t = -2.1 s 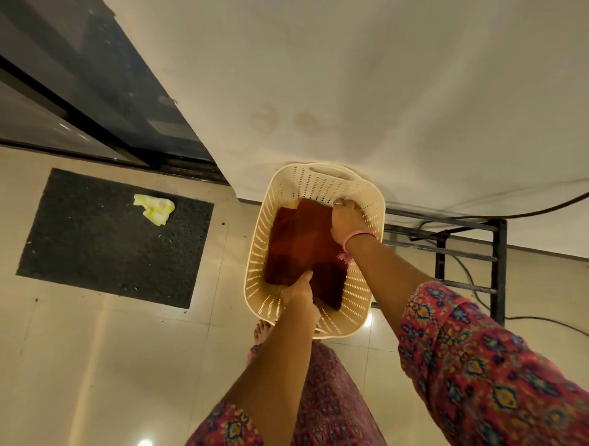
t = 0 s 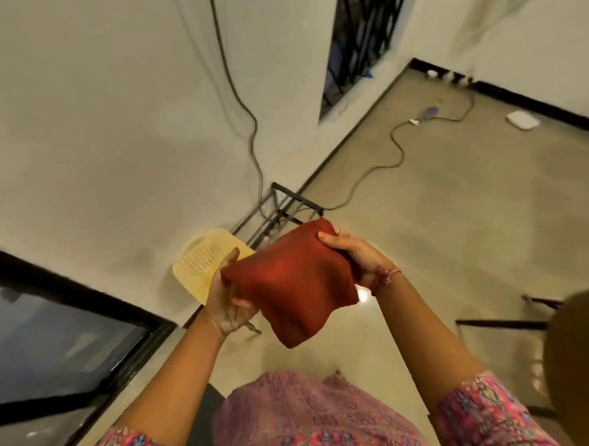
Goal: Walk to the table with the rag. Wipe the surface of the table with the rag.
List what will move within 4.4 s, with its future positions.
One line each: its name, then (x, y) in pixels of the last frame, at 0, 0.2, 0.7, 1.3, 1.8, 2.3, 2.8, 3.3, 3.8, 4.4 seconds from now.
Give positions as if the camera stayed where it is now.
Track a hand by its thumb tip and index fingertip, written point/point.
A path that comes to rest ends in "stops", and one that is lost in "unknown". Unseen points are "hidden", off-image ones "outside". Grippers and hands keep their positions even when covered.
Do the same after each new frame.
dark red rag: (293, 280) (375, 298) outside outside outside outside outside outside outside outside
left hand: (239, 250)/(270, 262) (302, 261)/(338, 289) outside outside outside outside outside outside outside outside
right hand: (317, 239)/(311, 242) (407, 274)/(401, 271) outside outside outside outside outside outside outside outside

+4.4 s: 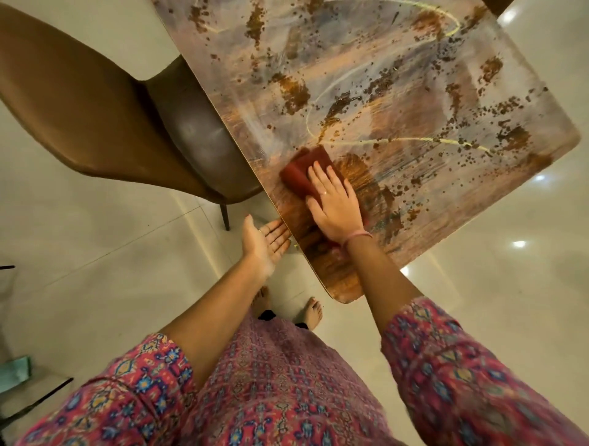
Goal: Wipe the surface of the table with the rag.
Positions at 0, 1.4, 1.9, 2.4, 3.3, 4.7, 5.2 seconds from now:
dark red rag: (320, 186) (378, 255) (383, 189) (411, 142) (349, 131) (445, 147) (500, 139)
left hand: (251, 215)/(284, 222) (326, 292)/(339, 275) (397, 271)/(408, 266) (379, 264)/(396, 261) (381, 265)/(391, 263) (400, 257)/(403, 256) (465, 244)/(468, 237)
right hand: (308, 198)/(310, 167) (377, 283)/(358, 254) (376, 210)/(369, 177) (395, 155)/(401, 123) (332, 149)/(332, 117) (440, 165)/(429, 136) (494, 156)/(481, 131)

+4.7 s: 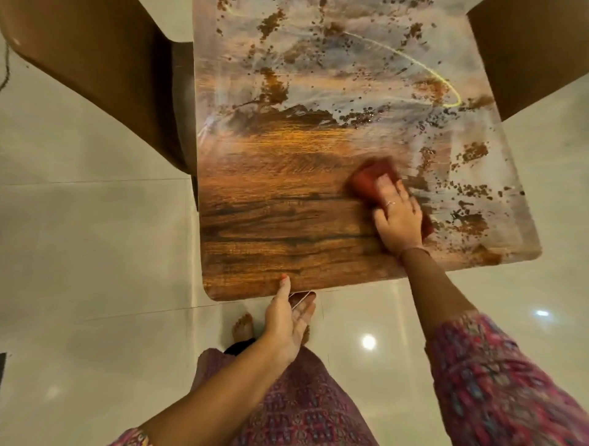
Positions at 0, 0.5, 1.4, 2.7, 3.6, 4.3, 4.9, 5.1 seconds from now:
dark red rag: (388, 196) (449, 214) (449, 252) (453, 145) (498, 174) (497, 131) (494, 127) (492, 113)
left hand: (292, 279)/(301, 283) (370, 301)/(376, 296) (429, 283)/(436, 278) (429, 291)/(435, 282) (483, 268)/(461, 221) (502, 265)/(469, 215) (500, 252)/(464, 212) (498, 247)/(462, 211)
right hand: (376, 210)/(378, 180) (436, 227)/(434, 199) (445, 278)/(430, 250) (441, 155)/(444, 130) (489, 190)/(483, 163) (489, 144)/(485, 123) (498, 138)/(490, 123) (490, 125)/(488, 107)

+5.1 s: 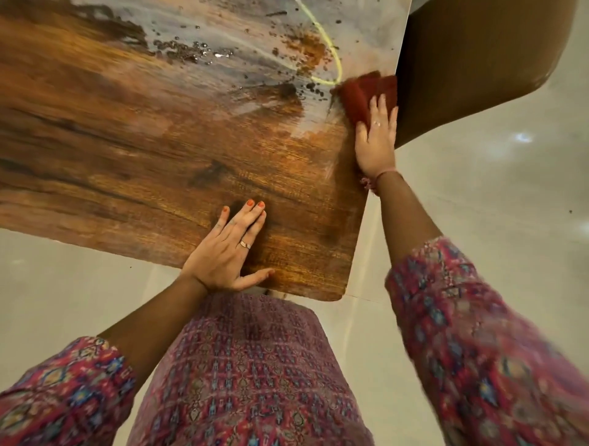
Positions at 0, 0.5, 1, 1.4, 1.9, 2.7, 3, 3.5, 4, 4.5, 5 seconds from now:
dark red rag: (372, 110) (338, 191) (292, 171) (325, 97) (288, 155) (293, 38) (143, 145) (121, 94) outside outside (18, 31)
left hand: (272, 268)/(261, 213) (274, 267)/(265, 212) (271, 264)/(261, 211) (273, 262)/(262, 211) (254, 240)/(250, 202) (142, 145)/(128, 114) (69, 102)/(68, 72) (2, 52)/(20, 36) (7, 57)/(23, 36) outside/(13, 36) outside
right hand: (361, 124)/(373, 103) (323, 206)/(330, 178) (272, 190)/(272, 156) (308, 105)/(309, 75) (291, 171)/(268, 152) (273, 35)/(288, 10) (131, 167)/(106, 144) (113, 118)/(101, 78) outside outside (23, 53)/outside

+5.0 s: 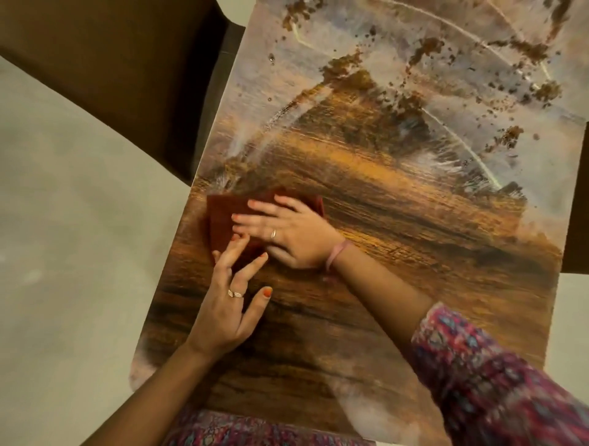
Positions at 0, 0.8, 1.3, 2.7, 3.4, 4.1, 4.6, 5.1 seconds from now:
dark red rag: (260, 223) (264, 82) (266, 154) (322, 110) (342, 196) (388, 215) (454, 235) (527, 192)
left hand: (269, 282)/(265, 249) (192, 234)/(178, 201) (204, 204)/(183, 183) (213, 207)/(190, 188) (221, 220)/(205, 198) (393, 297)/(391, 279) (450, 303)/(448, 294) (487, 306)/(485, 298)
right hand: (266, 247)/(237, 227) (259, 103)/(246, 67) (268, 179)/(242, 152) (308, 129)/(315, 93) (332, 223)/(326, 187) (387, 238)/(370, 212) (444, 260)/(436, 230) (511, 211)/(518, 180)

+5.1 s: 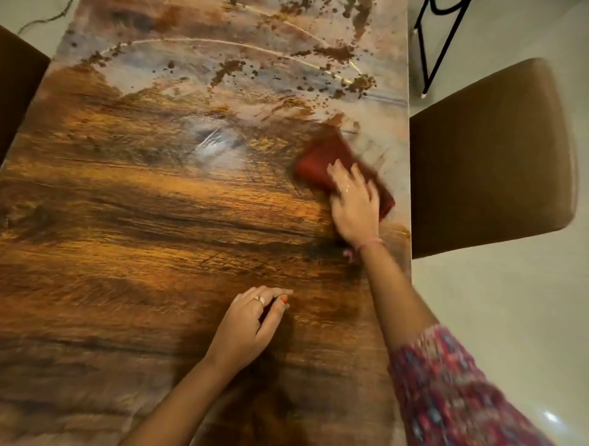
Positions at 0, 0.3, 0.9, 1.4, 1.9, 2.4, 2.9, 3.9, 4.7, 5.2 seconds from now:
dark red rag: (342, 175) (365, 222) (390, 257) (376, 151) (392, 130) (379, 160) (316, 183) (398, 149) (319, 137) (313, 136)
left hand: (283, 299)/(293, 291) (301, 293)/(310, 286) (313, 280)/(317, 261) (312, 271)/(315, 254) (310, 270)/(315, 254) (311, 269)/(315, 254) (310, 270)/(315, 253) (313, 270)/(317, 253) (288, 260)/(298, 245) (115, 279)/(137, 286)
right hand: (334, 196)/(330, 165) (358, 241)/(347, 211) (379, 275)/(385, 250) (360, 151)/(364, 132) (381, 131)/(387, 111) (361, 168)/(359, 143) (313, 200)/(294, 183) (395, 165)/(395, 140) (300, 135)/(296, 111) (295, 130)/(299, 110)

